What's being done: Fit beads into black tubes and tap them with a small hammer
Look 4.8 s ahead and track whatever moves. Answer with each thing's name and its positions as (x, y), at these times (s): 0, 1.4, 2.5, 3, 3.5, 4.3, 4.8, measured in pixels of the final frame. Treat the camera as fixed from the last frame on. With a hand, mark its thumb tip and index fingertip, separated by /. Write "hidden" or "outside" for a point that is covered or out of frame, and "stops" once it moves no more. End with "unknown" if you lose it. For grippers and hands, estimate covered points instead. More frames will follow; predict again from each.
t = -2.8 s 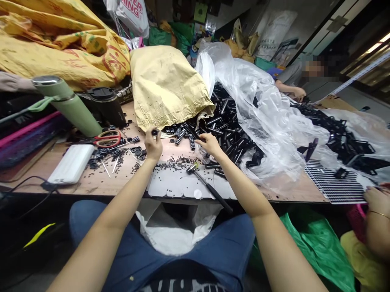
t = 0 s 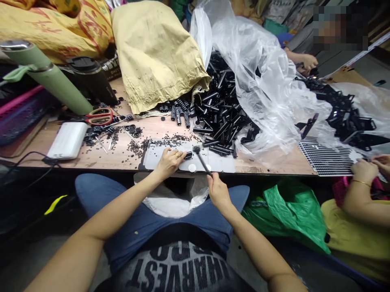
small hammer: (204, 164) (196, 158) (206, 158) stops
pale yellow sack: (157, 55) (157, 55) hidden (149, 46) (152, 50) (155, 56) (155, 56)
black tube: hidden hidden hidden hidden hidden (187, 133) (188, 160)
strip of black beads: hidden hidden hidden hidden hidden (176, 147) (179, 154)
right hand: (210, 176)/(209, 178) (201, 170)/(201, 175) unknown

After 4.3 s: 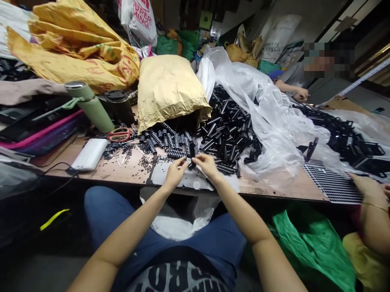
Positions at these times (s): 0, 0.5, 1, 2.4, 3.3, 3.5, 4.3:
small hammer: (204, 176) (204, 176) (204, 176) (215, 177) (190, 187) (204, 178) (218, 176)
black tube: (192, 152) (192, 177) (195, 181) (191, 174) hidden hidden hidden
left hand: (187, 163)/(187, 161) (190, 168)/(190, 166) (187, 161)/(190, 156) (188, 178)/(193, 172) (192, 181)/(194, 170) (192, 181)/(194, 178) (183, 150)/(182, 154)
right hand: (193, 157)/(193, 159) (187, 189)/(194, 163) (188, 199)/(199, 165) (200, 180)/(205, 168) (194, 190)/(195, 194) (208, 184)/(209, 189) (199, 148)/(198, 147)

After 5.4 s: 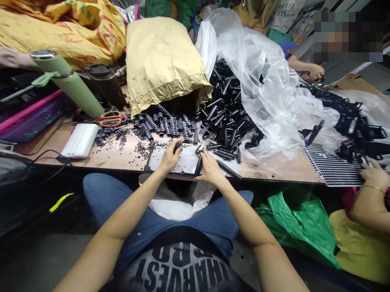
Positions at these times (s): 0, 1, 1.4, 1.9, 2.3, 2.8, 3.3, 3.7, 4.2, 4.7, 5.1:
small hammer: (219, 161) (219, 161) (219, 161) (216, 160) (210, 166) (198, 162) (210, 161) stops
black tube: (199, 165) (188, 165) (186, 167) (190, 159) (189, 159) hidden hidden hidden hidden hidden hidden
strip of black beads: (178, 146) (184, 167) (182, 169) hidden hidden hidden hidden hidden hidden hidden hidden
black tube: hidden hidden hidden hidden hidden hidden hidden (192, 149) (193, 152) (188, 160) (184, 158)
strip of black beads: hidden hidden hidden hidden hidden hidden hidden (176, 148) (182, 155) (183, 161) hidden
left hand: (182, 147)/(182, 142) (190, 148)/(192, 155) (188, 154)/(191, 159) (185, 163)/(192, 158) (186, 164)/(192, 156) (191, 165)/(194, 160) (187, 129)/(184, 125) (193, 139)/(189, 141) (190, 142)/(190, 144) (188, 145)/(191, 149) (187, 156)/(187, 151)
right hand: (194, 178)/(199, 152) (182, 183)/(190, 148) (181, 181)/(188, 153) (213, 162)/(216, 160) (212, 169)/(212, 173) (200, 168)/(201, 172) (212, 141)/(213, 140) (203, 142)/(196, 140) (190, 166)/(194, 137) (183, 176)/(189, 144) (180, 173)/(185, 148)

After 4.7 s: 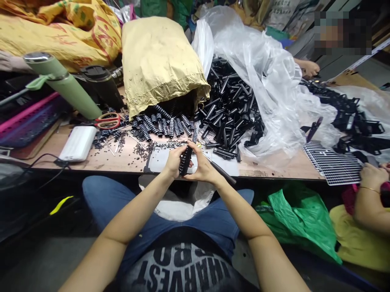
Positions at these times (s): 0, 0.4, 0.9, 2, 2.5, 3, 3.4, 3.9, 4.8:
small hammer: (218, 168) (218, 168) (211, 159) (204, 161) (213, 162) stops
black tube: hidden hidden hidden hidden (201, 128) (191, 147) (197, 167) (199, 164) (186, 162)
strip of black beads: hidden hidden hidden hidden (173, 130) (183, 141) (181, 153) (182, 142) (183, 162)
left hand: (187, 145)/(190, 149) (186, 156)/(187, 151) (183, 161)/(188, 156) (181, 137)/(179, 131) (179, 131)/(180, 128) (190, 139)/(189, 138) (176, 161)/(176, 152) (187, 140)/(189, 137) (186, 147)/(190, 152)
right hand: (183, 176)/(188, 143) (180, 174)/(184, 148) (213, 164)/(213, 166) (212, 161)/(214, 162) (197, 127)/(197, 129) (191, 160)/(191, 130) (191, 182)/(198, 151) (191, 179)/(202, 149) (178, 178)/(188, 146)

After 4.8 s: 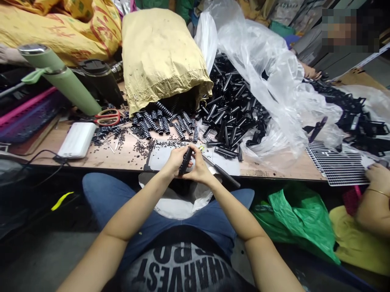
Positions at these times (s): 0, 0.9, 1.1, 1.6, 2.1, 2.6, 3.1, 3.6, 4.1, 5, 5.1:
small hammer: (218, 169) (206, 164) (203, 159) (202, 161) (217, 170) (217, 170) (217, 170) (217, 170) (217, 170) (185, 169) (186, 171)
black tube: hidden hidden hidden hidden hidden (186, 151) (187, 158) (185, 159) (188, 158) hidden hidden
strip of black beads: hidden hidden hidden hidden hidden (178, 145) (177, 157) (181, 161) hidden hidden hidden
left hand: (187, 146)/(191, 151) (181, 161)/(189, 155) (191, 167)/(192, 155) (192, 161)/(193, 156) (182, 135)/(186, 135) (191, 144)/(184, 147) (181, 140)/(187, 141) (185, 142)/(189, 149) (187, 161)/(189, 150) (194, 167)/(194, 154) (192, 165)/(195, 153)
right hand: (179, 177)/(189, 145) (210, 165)/(210, 169) (203, 164)/(202, 169) (207, 162)/(209, 167) (206, 136)/(203, 136) (183, 160)/(186, 132) (180, 176)/(190, 139) (178, 178)/(185, 142) (186, 167)/(190, 148) (190, 171)/(190, 173) (188, 172)/(189, 176)

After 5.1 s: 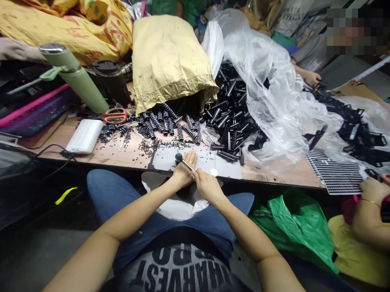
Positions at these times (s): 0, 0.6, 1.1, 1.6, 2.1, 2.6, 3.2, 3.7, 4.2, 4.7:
small hammer: (192, 169) (222, 166) (222, 166) (222, 166) (222, 166) (222, 166) (228, 160) (217, 159) (214, 171) (195, 174)
black tube: hidden hidden (206, 144) (209, 162) (202, 163) (199, 165) (196, 161) (196, 160) (194, 159) hidden
strip of black beads: hidden hidden (197, 142) (198, 151) (198, 161) (196, 166) hidden hidden hidden hidden
left hand: (196, 165)/(198, 153) (183, 129)/(181, 123) (209, 146)/(203, 147) unknown
right hand: (192, 171)/(193, 175) (220, 149)/(218, 148) (215, 140)/(211, 142) (210, 164)/(210, 157) (197, 177)/(207, 146) (195, 179)/(202, 148) (217, 164)/(222, 157) (219, 162)/(218, 165) (218, 173)/(217, 179) (199, 178)/(199, 182)

